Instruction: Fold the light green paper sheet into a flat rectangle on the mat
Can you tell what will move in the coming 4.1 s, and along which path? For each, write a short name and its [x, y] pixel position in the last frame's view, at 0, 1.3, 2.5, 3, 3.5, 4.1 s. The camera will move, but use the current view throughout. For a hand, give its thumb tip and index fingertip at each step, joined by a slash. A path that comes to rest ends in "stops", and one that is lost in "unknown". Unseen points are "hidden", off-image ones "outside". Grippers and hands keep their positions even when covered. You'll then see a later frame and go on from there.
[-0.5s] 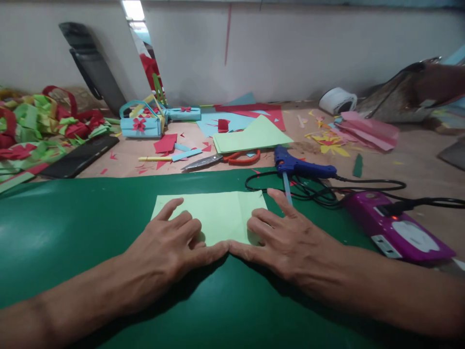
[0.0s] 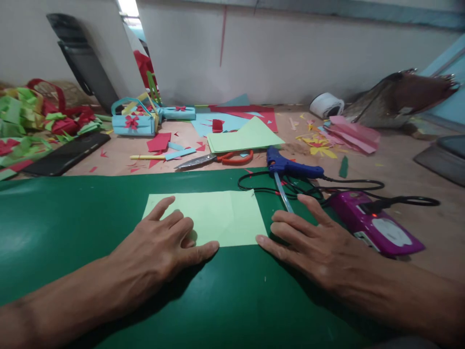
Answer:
light green paper sheet: [205, 218] [205, 218] [218, 214] stops
left hand: [188, 241]/[219, 245] [187, 231]/[189, 241] [166, 237]/[154, 254] [167, 237]/[162, 242] [170, 249]/[208, 241] [116, 262]/[157, 248]
right hand: [288, 251]/[259, 239] [217, 240]/[226, 245] [236, 224]/[247, 237] [236, 225]/[244, 234] [233, 242]/[213, 240] [232, 243]/[213, 239]

